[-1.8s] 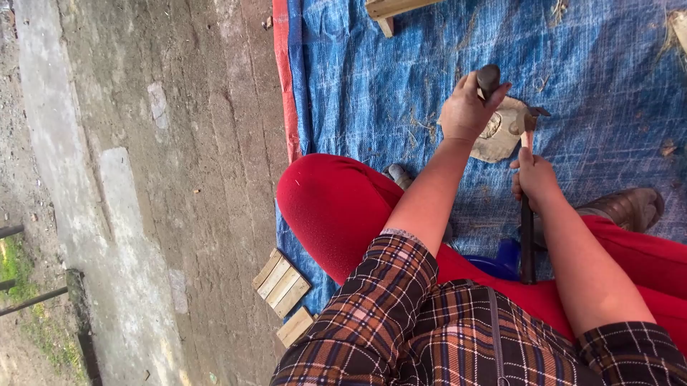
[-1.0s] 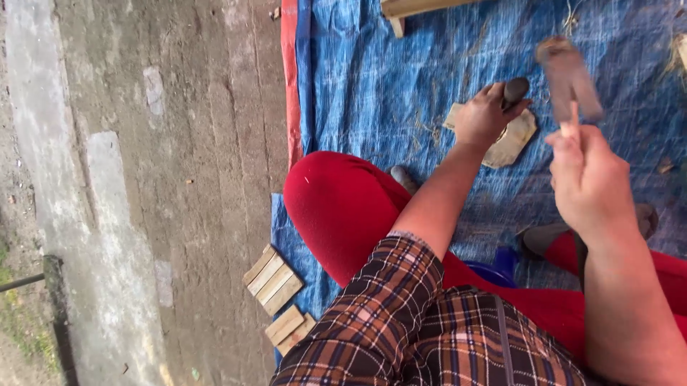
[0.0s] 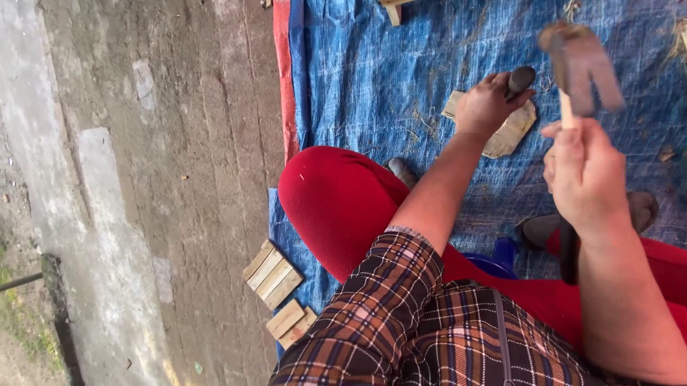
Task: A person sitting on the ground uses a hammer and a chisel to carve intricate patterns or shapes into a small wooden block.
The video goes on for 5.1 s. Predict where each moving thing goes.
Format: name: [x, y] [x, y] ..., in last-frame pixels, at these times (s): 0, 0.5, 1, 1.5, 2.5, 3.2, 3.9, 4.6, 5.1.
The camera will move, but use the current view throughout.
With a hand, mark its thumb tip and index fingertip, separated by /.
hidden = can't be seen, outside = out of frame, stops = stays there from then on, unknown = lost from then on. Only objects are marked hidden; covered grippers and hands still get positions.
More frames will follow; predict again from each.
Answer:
claw hammer with black grip: [571, 145] [565, 146] [570, 153] [631, 176] [577, 167] [567, 183] [567, 189] [635, 157] [634, 181]
chisel with dark wooden handle: [513, 88] [509, 90] [515, 92] [542, 97] [534, 101] [522, 99] [487, 97] [546, 98] [538, 106]
left hand: [530, 93]/[509, 79] [524, 97]/[510, 86] [532, 96]/[515, 88] [554, 106]/[554, 82] [546, 113]/[542, 102] [541, 108]/[538, 90] [480, 92]/[478, 89] [553, 110]/[548, 84] [553, 115]/[536, 98]
right hand: [566, 133]/[550, 135] [556, 129]/[540, 135] [572, 132]/[549, 140] [631, 169]/[616, 139] [573, 149]/[555, 156] [572, 146]/[553, 167] [572, 150]/[554, 170] [644, 129]/[614, 127] [649, 154]/[602, 153]

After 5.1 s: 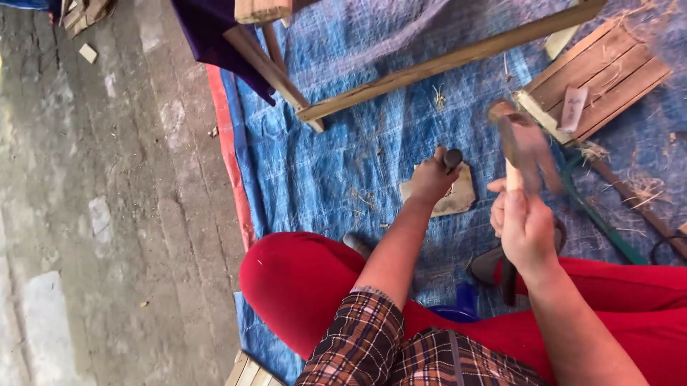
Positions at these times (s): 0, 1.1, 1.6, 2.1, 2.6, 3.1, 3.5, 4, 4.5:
claw hammer with black grip: [515, 209] [507, 214] [493, 233] [500, 225] [506, 212] [504, 208] [526, 203] [519, 213] [519, 215]
chisel with dark wooden handle: [449, 165] [456, 163] [414, 165] [458, 159] [464, 161] [464, 160] [452, 157] [417, 166] [419, 163]
left hand: [461, 170]/[445, 159] [462, 171]/[456, 152] [416, 166]/[414, 158] [466, 167]/[458, 156] [470, 167]/[465, 154] [469, 168]/[462, 155] [465, 162]/[449, 156] [420, 167]/[415, 163] [421, 163]/[419, 158]
right hand: [514, 188]/[489, 193] [507, 187]/[491, 198] [483, 202]/[478, 214] [497, 190]/[489, 201] [497, 192]/[488, 203] [494, 194]/[487, 201] [524, 185]/[509, 197] [521, 184]/[505, 200] [518, 184]/[504, 198]

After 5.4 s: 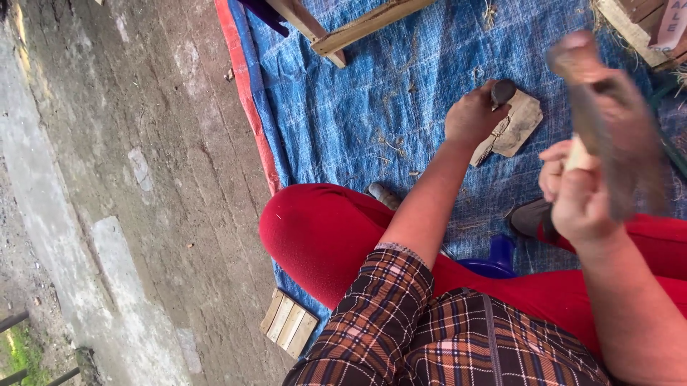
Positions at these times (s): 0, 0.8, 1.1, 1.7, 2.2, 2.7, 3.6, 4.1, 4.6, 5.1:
claw hammer with black grip: [580, 172] [567, 169] [547, 161] [567, 170] [572, 158] [570, 158] [565, 156] [584, 160] [556, 166] [546, 160]
chisel with dark wooden handle: [498, 100] [494, 101] [492, 100] [492, 101] [477, 94] [468, 100] [482, 103] stops
left hand: [504, 109]/[499, 88] [500, 111]/[496, 90] [501, 105]/[492, 94] [499, 109]/[493, 91] [487, 102]/[475, 97] [474, 114]/[464, 110] [483, 119]/[483, 108] [486, 119]/[491, 101] [485, 122]/[487, 105] [482, 120]/[486, 97]
right hand: [567, 170]/[546, 159] [559, 168]/[540, 157] [536, 146]/[527, 154] [558, 165]/[541, 152] [575, 142]/[546, 152] [581, 132]/[551, 142] [572, 132]/[545, 143] [595, 147]/[558, 146] [555, 146]/[535, 154] [542, 145]/[526, 153]

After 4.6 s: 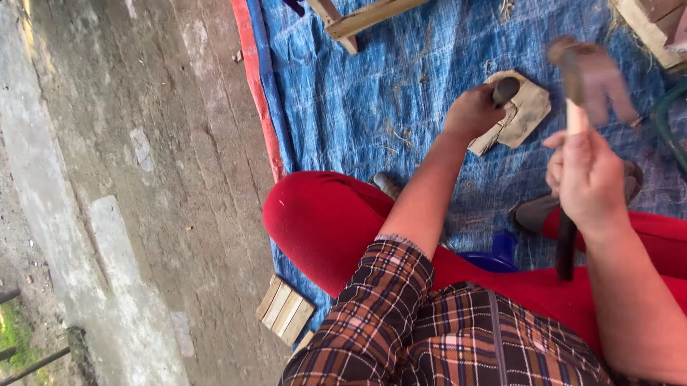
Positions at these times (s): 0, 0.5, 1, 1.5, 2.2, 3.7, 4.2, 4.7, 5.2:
claw hammer with black grip: [574, 155] [564, 150] [569, 150] [548, 154] [578, 148] [623, 174] [587, 163] stops
left hand: [499, 113]/[502, 96] [496, 111]/[502, 87] [492, 109]/[499, 90] [485, 109]/[495, 92] [503, 111]/[496, 100] stops
right hand: [575, 134]/[553, 144] [561, 133]/[543, 142] [567, 137]/[542, 146] [543, 132]/[527, 149] [578, 121]/[558, 139] [641, 184]/[587, 156] [588, 160]/[559, 156] [583, 163]/[553, 154] [586, 155]/[553, 152]

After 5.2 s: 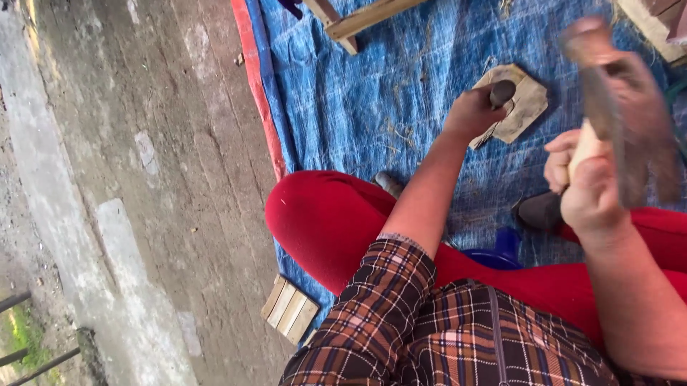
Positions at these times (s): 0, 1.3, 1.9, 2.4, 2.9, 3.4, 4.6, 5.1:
claw hammer with black grip: hidden [625, 155] [610, 140] [641, 175] [635, 189] hidden hidden hidden
right hand: [586, 153]/[554, 150] [649, 181]/[590, 155] [619, 173]/[570, 156] [665, 214]/[593, 173] [664, 226]/[592, 180] [550, 142]/[536, 150] [557, 134]/[538, 144] [539, 142]/[523, 150]

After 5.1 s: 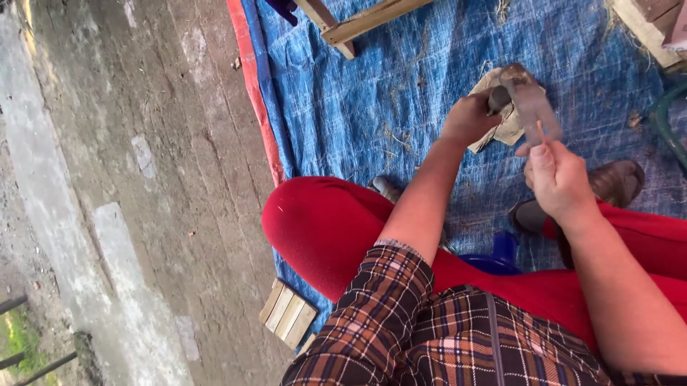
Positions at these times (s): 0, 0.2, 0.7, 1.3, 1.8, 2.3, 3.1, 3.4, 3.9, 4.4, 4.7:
claw hammer with black grip: [547, 161] [572, 154] [596, 145] [586, 164] [643, 247] [671, 289] [547, 231] [543, 241] [543, 233] stops
chisel with dark wooden handle: [495, 104] [488, 99] [485, 95] [487, 103] [471, 103] [480, 61] [531, 63] [433, 89] [401, 95] [404, 84] [401, 86]
left hand: [494, 120]/[499, 95] [493, 114]/[487, 106] [494, 110]/[486, 103] [496, 115]/[482, 113] [480, 120]/[469, 107] [483, 83]/[490, 53] [532, 77]/[542, 50] [445, 112]/[454, 67] [420, 115]/[416, 77] [422, 106]/[423, 63] [417, 110]/[417, 65]
right hand: [539, 147]/[522, 154] [563, 143]/[541, 151] [581, 138]/[552, 149] [545, 140]/[522, 157] unknown

